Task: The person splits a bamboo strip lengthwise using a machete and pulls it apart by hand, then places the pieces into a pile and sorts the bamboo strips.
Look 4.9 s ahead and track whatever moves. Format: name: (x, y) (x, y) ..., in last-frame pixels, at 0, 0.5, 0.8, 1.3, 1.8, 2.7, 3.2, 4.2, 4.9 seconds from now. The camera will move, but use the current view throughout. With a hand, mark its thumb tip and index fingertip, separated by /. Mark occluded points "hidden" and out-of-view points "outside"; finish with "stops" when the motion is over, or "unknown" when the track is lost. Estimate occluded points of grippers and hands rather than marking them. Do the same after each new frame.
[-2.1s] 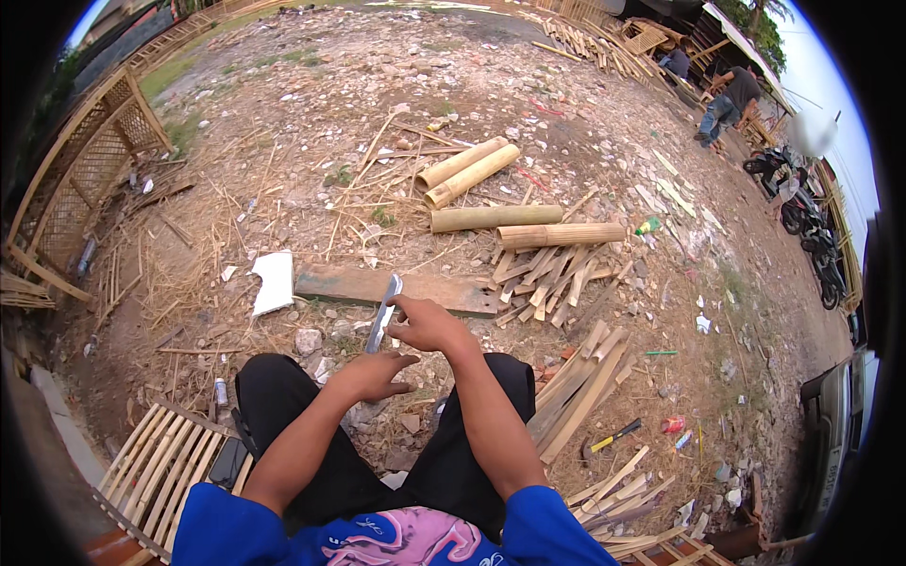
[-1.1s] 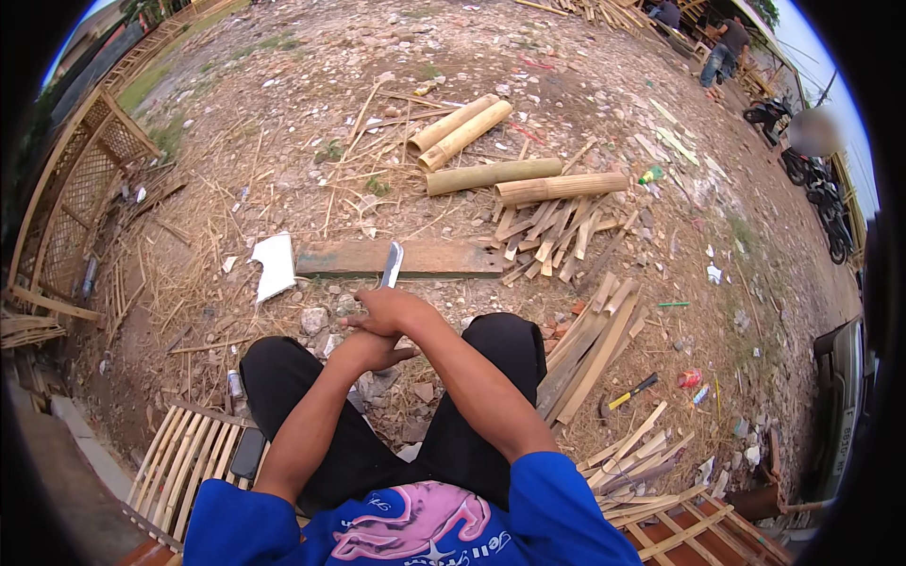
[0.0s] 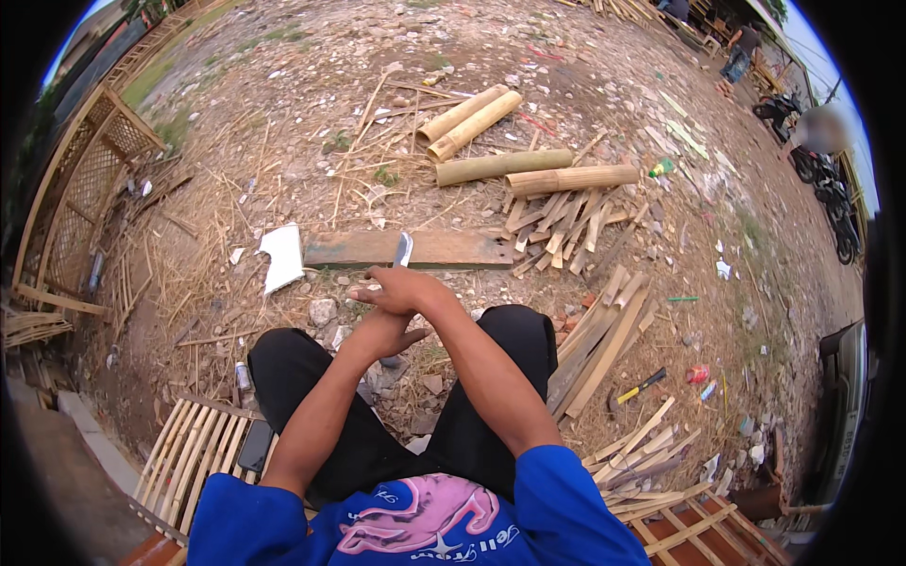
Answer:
bunch of thin bamboo strips: hidden hidden hidden hidden hidden (602, 231) (642, 226) (632, 272) (611, 343)
left hand: (426, 335)/(422, 305) (429, 339)/(419, 313) (428, 340)/(420, 315) (428, 342)/(417, 313) (418, 346)/(421, 314) (407, 342)/(404, 311) (415, 350)/(418, 311) (421, 331)/(426, 305) (553, 377)/(558, 363)
right hand: (353, 299)/(373, 278) (359, 309)/(376, 285) (360, 309)/(378, 286) (361, 312)/(378, 288) (476, 225)/(467, 216) (594, 244)/(595, 258) (649, 240)/(657, 250) (631, 314)/(621, 311) (580, 385)/(590, 392)

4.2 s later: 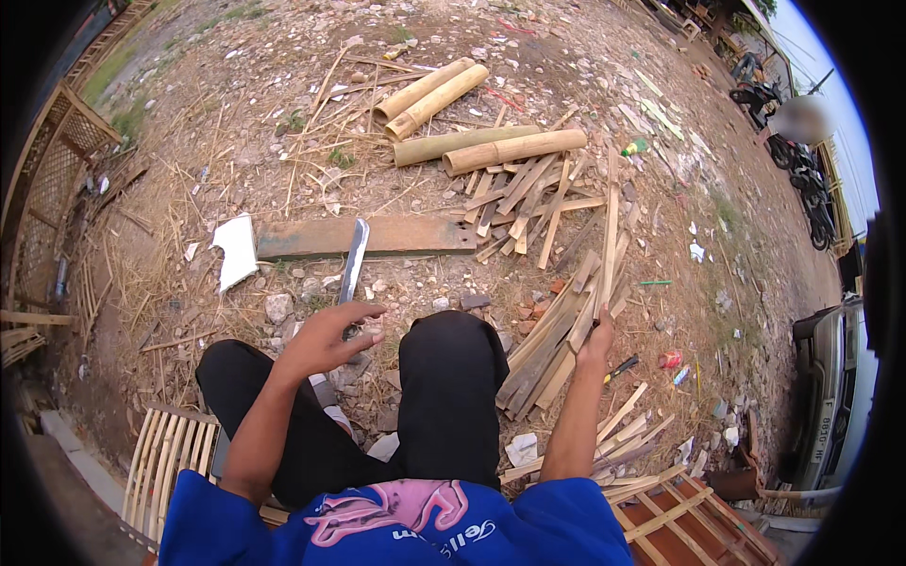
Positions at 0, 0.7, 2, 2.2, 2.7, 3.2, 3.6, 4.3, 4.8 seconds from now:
bunch of thin bamboo strips: (609, 258) (585, 330) (585, 342) (581, 340) (583, 339) (583, 339) (583, 339) hidden hidden
left hand: (378, 338)/(383, 307) (524, 388)/(529, 373) (321, 343)/(321, 324) (247, 313)/(246, 297) (266, 317)/(263, 301) (277, 318)/(275, 302) (289, 320)/(287, 305) (314, 313)/(314, 296) (312, 316)/(312, 301)
right hand: (607, 304)/(597, 300) (553, 374)/(564, 380) (541, 395)/(553, 401) (541, 389)/(565, 396) (540, 405)/(525, 421) (553, 401)/(537, 387) (508, 354)/(510, 351) (524, 248)/(519, 253) (546, 247)/(539, 251)

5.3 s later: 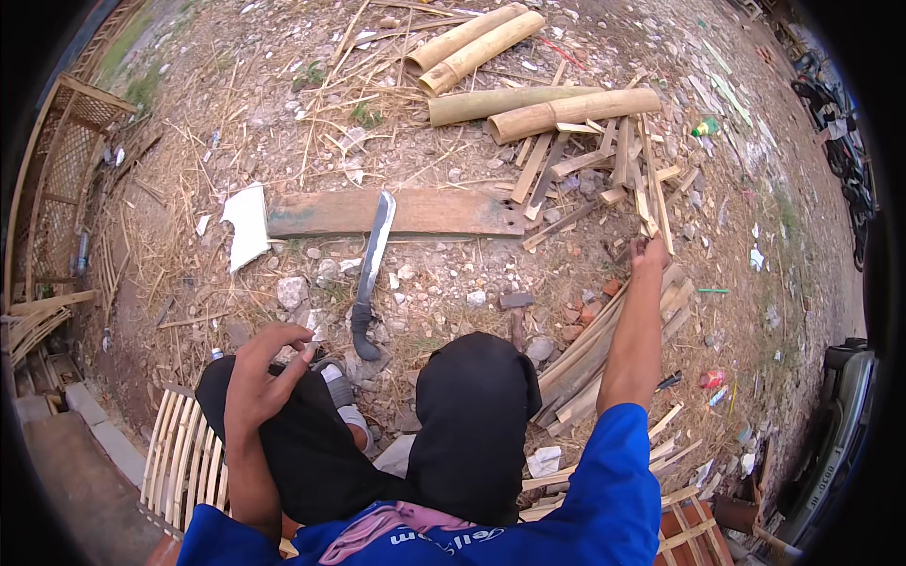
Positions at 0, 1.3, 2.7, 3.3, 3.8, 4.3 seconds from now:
grey-brown bamboo strip with pale end: (633, 173) (640, 172) (625, 350) (623, 350) (622, 344) (703, 188)
left hand: (307, 356)/(306, 337) (303, 360)/(299, 341) (284, 360)/(284, 337) (292, 354)/(292, 332) (290, 357)/(289, 335) (306, 355)/(304, 333)
right hand: (656, 231)/(650, 232) (671, 215)/(673, 222) (563, 397)/(573, 391) (558, 391)/(577, 393) (567, 373)/(570, 372) (677, 236)/(674, 233)

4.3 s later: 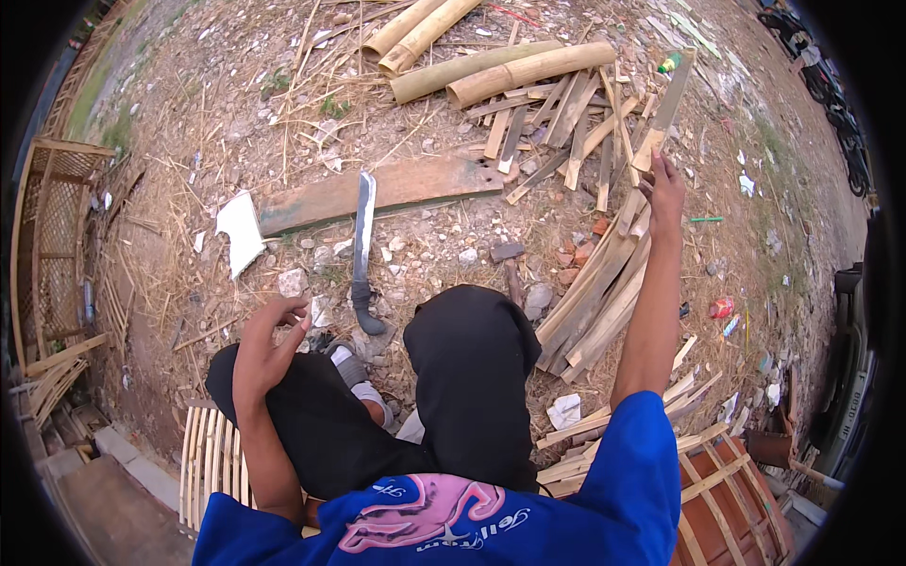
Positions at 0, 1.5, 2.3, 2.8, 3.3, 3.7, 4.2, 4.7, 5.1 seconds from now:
grey-brown bamboo strip with pale end: (665, 110) (569, 99) stops
light tan bamboo strip: hidden (623, 137) (621, 99) (681, 160) (637, 279) (627, 285) (614, 281) (617, 287) (628, 287)
left hand: (306, 325)/(302, 306) (339, 315)/(336, 295) (340, 316)/(336, 294) (316, 329)/(312, 304) (297, 339)/(295, 317) (300, 338)/(299, 316) stops
right hand: (651, 163)/(649, 161) (610, 195)/(620, 193) (616, 122)/(613, 119) (675, 244)/(670, 235) (602, 338)/(597, 329) (576, 334)/(572, 335) (568, 328)/(563, 331) (569, 341)/(565, 339) (585, 346)/(583, 341)

